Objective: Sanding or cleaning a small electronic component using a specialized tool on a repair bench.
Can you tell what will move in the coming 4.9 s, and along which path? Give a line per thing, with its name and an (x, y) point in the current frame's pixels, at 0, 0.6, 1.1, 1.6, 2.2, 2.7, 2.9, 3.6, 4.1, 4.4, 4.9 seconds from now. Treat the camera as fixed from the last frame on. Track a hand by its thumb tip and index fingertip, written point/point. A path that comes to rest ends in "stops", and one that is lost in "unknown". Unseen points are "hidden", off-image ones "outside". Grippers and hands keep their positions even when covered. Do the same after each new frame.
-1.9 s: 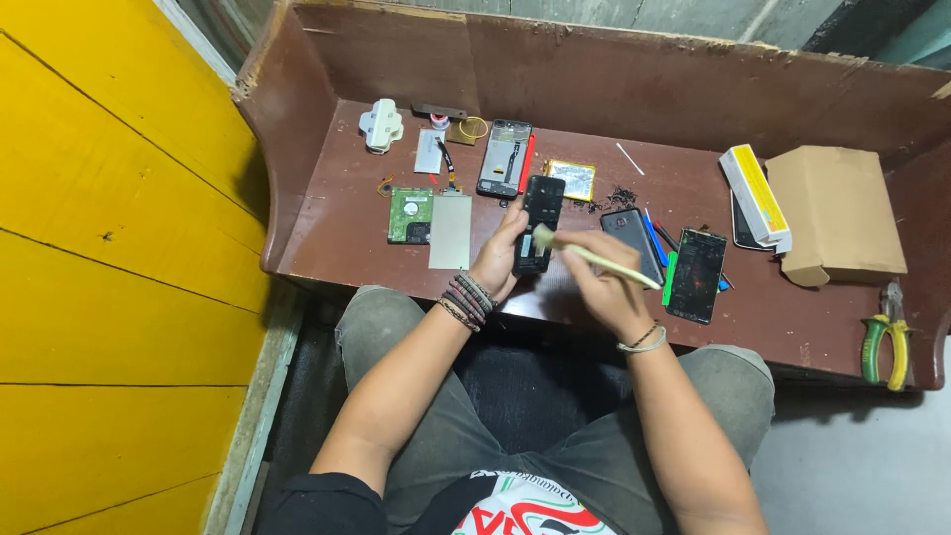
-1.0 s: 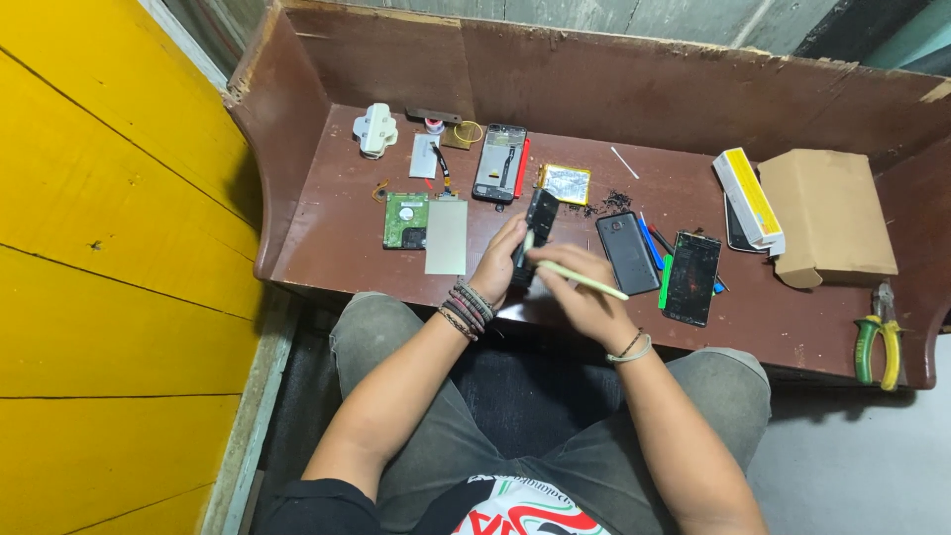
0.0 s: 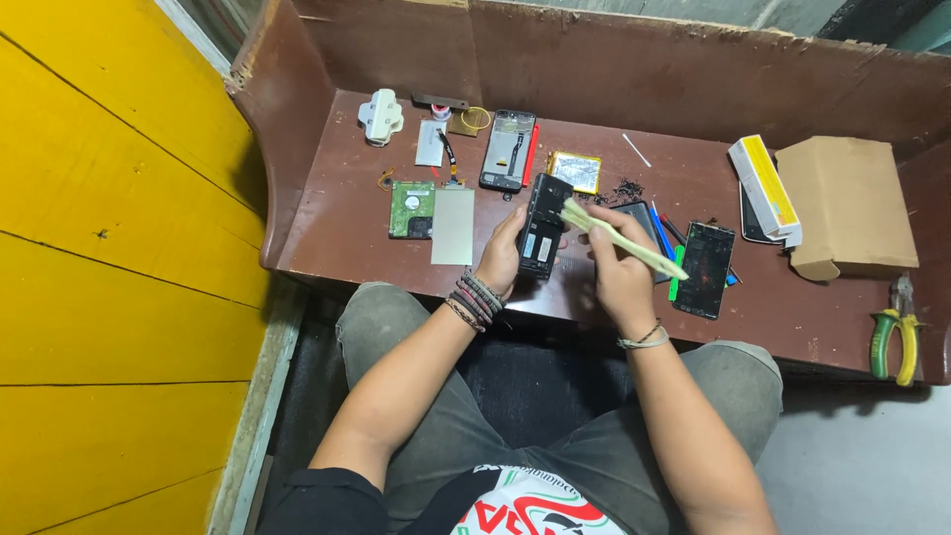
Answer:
pale green toothbrush: (624, 242) (613, 250) (645, 237) (578, 275) (577, 269) (611, 246) (612, 254) (603, 243) (607, 247) (588, 267) (595, 262)
left hand: (525, 209)/(549, 204) (543, 222)/(566, 212) (547, 227)/(566, 217) (527, 208)/(546, 196) (519, 203)/(533, 187) (530, 210)/(539, 186) (519, 210)/(520, 189) (538, 216)/(543, 199) (539, 218)/(552, 205) (533, 218)/(548, 207) (525, 210)/(537, 190)
right hand: (592, 229)/(584, 212) (580, 232)/(573, 214) (618, 218)/(614, 199) (548, 267)/(533, 257) (550, 265)/(534, 256) (586, 236)/(575, 223) (576, 246)/(565, 236) (581, 233)/(570, 220) (582, 236)/(573, 219) (563, 248)/(553, 234) (571, 245)/(561, 230)

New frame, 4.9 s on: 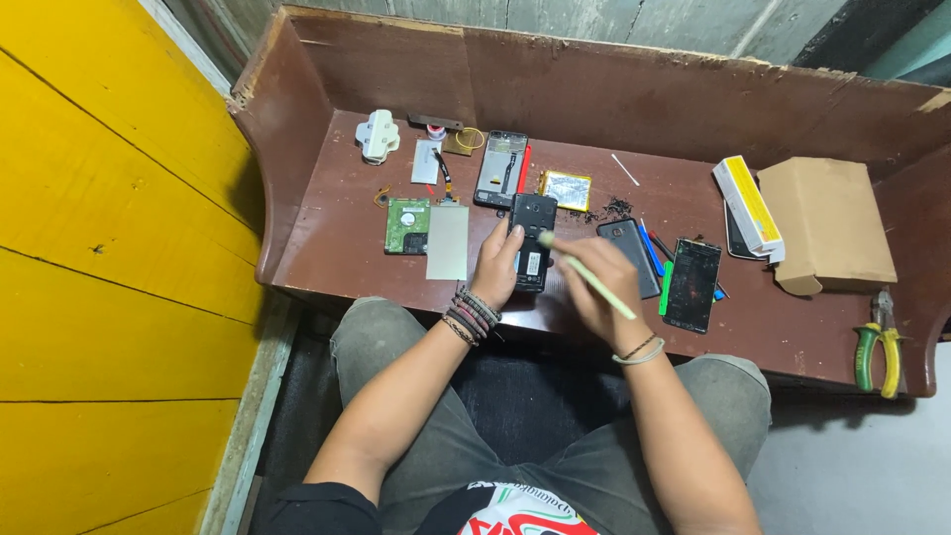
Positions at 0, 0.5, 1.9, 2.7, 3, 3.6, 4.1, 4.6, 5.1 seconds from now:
black phone body with exposed battery bay: (532, 242) (528, 240) (538, 245) (542, 247) (548, 255) (535, 247) (539, 249) (544, 251) (546, 253)
pale green toothbrush: (587, 275) (600, 269) (630, 256) (643, 251) (596, 274) (587, 274) (599, 266) (619, 261) (630, 254)
left hand: (519, 225)/(530, 205) (512, 226)/(521, 207) (542, 241)/(548, 229) (547, 243)/(558, 225) (548, 249)/(557, 234) (536, 241)/(541, 224) (541, 244)/(546, 227) (543, 249)/(550, 231) (546, 252)/(554, 236)
right hand: (564, 258)/(554, 244) (569, 255)/(559, 242) (595, 239)/(589, 220) (617, 228)/(614, 210) (574, 249)/(566, 235) (559, 261)/(550, 253) (567, 257)/(557, 248) (582, 248)/(572, 235) (594, 239)/(586, 224)

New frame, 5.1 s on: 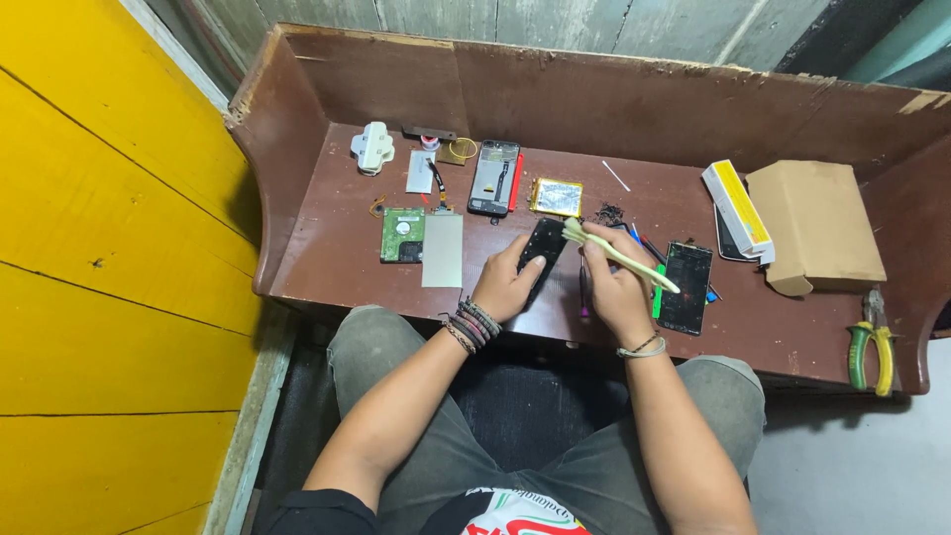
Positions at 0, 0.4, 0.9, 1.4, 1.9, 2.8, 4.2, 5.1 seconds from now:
black phone body with exposed battery bay: (539, 259) (536, 256) (537, 254) (533, 253) (534, 256) (541, 261) (533, 251) (499, 222)
pale green toothbrush: (621, 257) (613, 259) (613, 262) (602, 266) (594, 269) (626, 264) (622, 262) (546, 257)
left hand: (540, 258)/(547, 242) (535, 255)/(541, 241) (534, 252)/(540, 239) (526, 245)/(539, 233) (526, 246)/(540, 237) (537, 252)/(559, 242) (520, 240)/(538, 223) (486, 213)/(498, 198)
right hand: (586, 244)/(577, 229) (576, 249)/(567, 237) (576, 249)/(565, 236) (564, 258)/(553, 246) (559, 260)/(548, 249) (589, 243)/(583, 229) (582, 246)/(577, 233) (542, 286)/(547, 276)

